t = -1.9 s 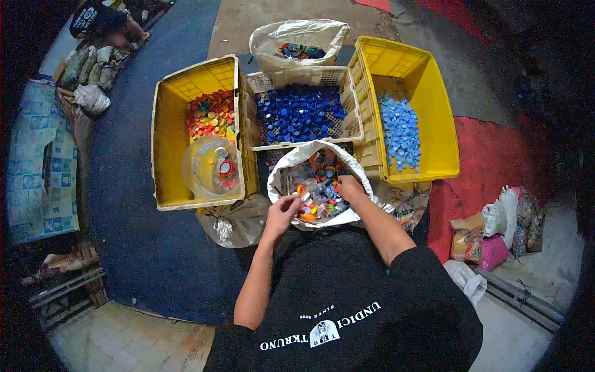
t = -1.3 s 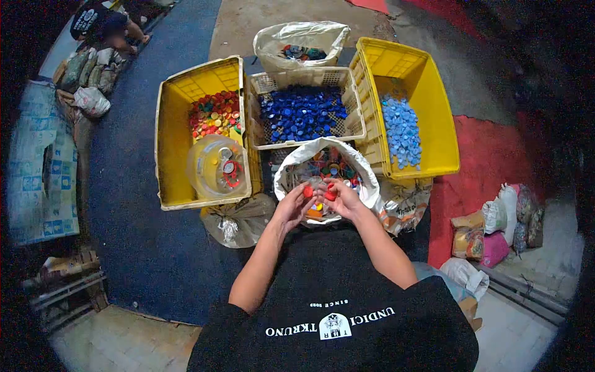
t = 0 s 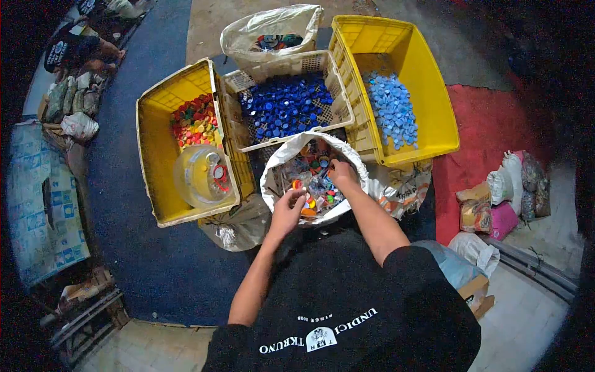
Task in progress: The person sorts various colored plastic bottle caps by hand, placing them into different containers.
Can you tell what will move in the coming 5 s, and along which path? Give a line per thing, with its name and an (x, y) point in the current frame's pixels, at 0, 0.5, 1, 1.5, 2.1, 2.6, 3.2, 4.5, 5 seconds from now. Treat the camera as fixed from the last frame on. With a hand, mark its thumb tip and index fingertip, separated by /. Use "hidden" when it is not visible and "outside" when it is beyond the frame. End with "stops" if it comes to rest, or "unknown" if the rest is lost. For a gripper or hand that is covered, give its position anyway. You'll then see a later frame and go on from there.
yellow bottle cap: hidden (322, 169) (331, 192) hidden hidden hidden hidden hidden hidden
light blue bottle cap: hidden hidden hidden hidden hidden hidden (313, 183) (317, 196) (311, 194)
left hand: (304, 197)/(303, 192) (310, 194)/(305, 186) (309, 169)/(302, 165) (312, 173)/(302, 173) (314, 181)/(310, 172) (315, 177)/(308, 167) (322, 184)/(310, 183) (307, 195)/(312, 190) (311, 198)/(309, 189)
right hand: (334, 171)/(334, 166) (324, 173)/(328, 170) (333, 206)/(329, 202) (336, 171)/(334, 168) (327, 165)/(328, 164) (322, 172)/(325, 161) (333, 178)/(337, 166) (321, 207)/(321, 190) (321, 205)/(314, 186)

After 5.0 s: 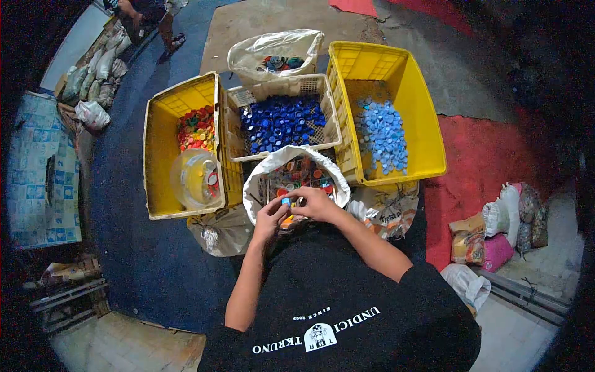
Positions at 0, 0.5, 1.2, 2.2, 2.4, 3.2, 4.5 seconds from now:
light blue bottle cap: (285, 202) (281, 207) (283, 215) (293, 205) (310, 201) hidden hidden
light blue bottle cap: hidden hidden hidden (301, 205) (316, 202) hidden hidden
left hand: (285, 205)/(285, 198) (282, 210)/(280, 203) (283, 217)/(281, 211) (296, 211)/(293, 197) (311, 207)/(309, 201) (288, 224)/(283, 215) (284, 201)/(285, 189)
right hand: (291, 211)/(288, 194) (310, 165)/(313, 161) (309, 171)/(313, 168) (307, 205)/(304, 199) (317, 207)/(316, 200) (301, 202)/(305, 187) (292, 224)/(293, 212)

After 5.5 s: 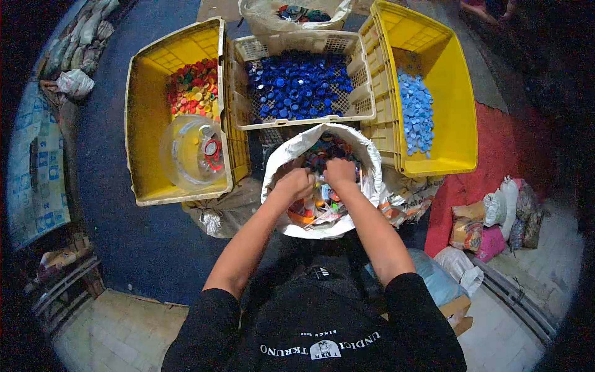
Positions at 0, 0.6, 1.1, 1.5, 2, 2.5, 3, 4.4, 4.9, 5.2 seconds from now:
red bottle caps: hidden (341, 170) (350, 179) (350, 184) (349, 191) (348, 199) (300, 205) hidden hidden hidden
red bottle cap: hidden hidden hidden (313, 176) (292, 185) (317, 197) (275, 201) hidden hidden hidden
left hand: (309, 178)/(310, 176) (324, 160)/(322, 160) (328, 155)/(322, 158) (311, 175)/(308, 181) (285, 183)/(285, 192) (308, 191)/(309, 195) (265, 189)/(278, 187) (305, 243)/(314, 238) (314, 255)/(310, 246) (321, 238)/(311, 226)
right hand: (327, 170)/(331, 168) (337, 173)/(344, 159) (353, 175)/(345, 177) (326, 157)/(326, 154) (328, 144)/(334, 143) (350, 196)/(341, 188) (300, 187)/(289, 192) (337, 205)/(334, 186) (303, 200)/(304, 186) (339, 199)/(336, 196)

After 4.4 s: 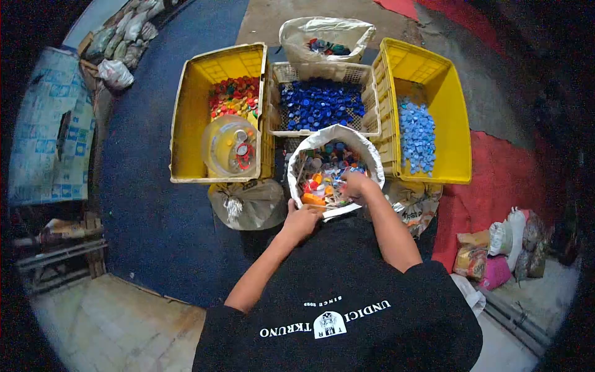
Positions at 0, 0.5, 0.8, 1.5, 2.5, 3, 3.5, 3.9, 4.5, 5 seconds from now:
light blue bottle cap: hidden hidden hidden hidden hidden (322, 168) (314, 178) hidden hidden hidden
light blue bottle cap: hidden hidden hidden hidden hidden hidden hidden (344, 167) (387, 156) hidden
left hand: (313, 219)/(321, 218) (320, 229)/(317, 223) (327, 213)/(320, 206) (315, 192)/(315, 187) (319, 173)/(320, 173) (322, 172)/(316, 167) (319, 185)/(311, 186) (313, 169)/(316, 169) (371, 134)/(380, 138) (337, 179)/(335, 173)
right hand: (343, 196)/(342, 182) (316, 190)/(317, 181) (345, 195)/(344, 194) (342, 188)/(343, 185) (359, 167)/(356, 166) (341, 161)/(345, 159) (335, 164)/(340, 162) (347, 164)/(347, 165) (415, 161)/(390, 149) (383, 183)/(373, 177)

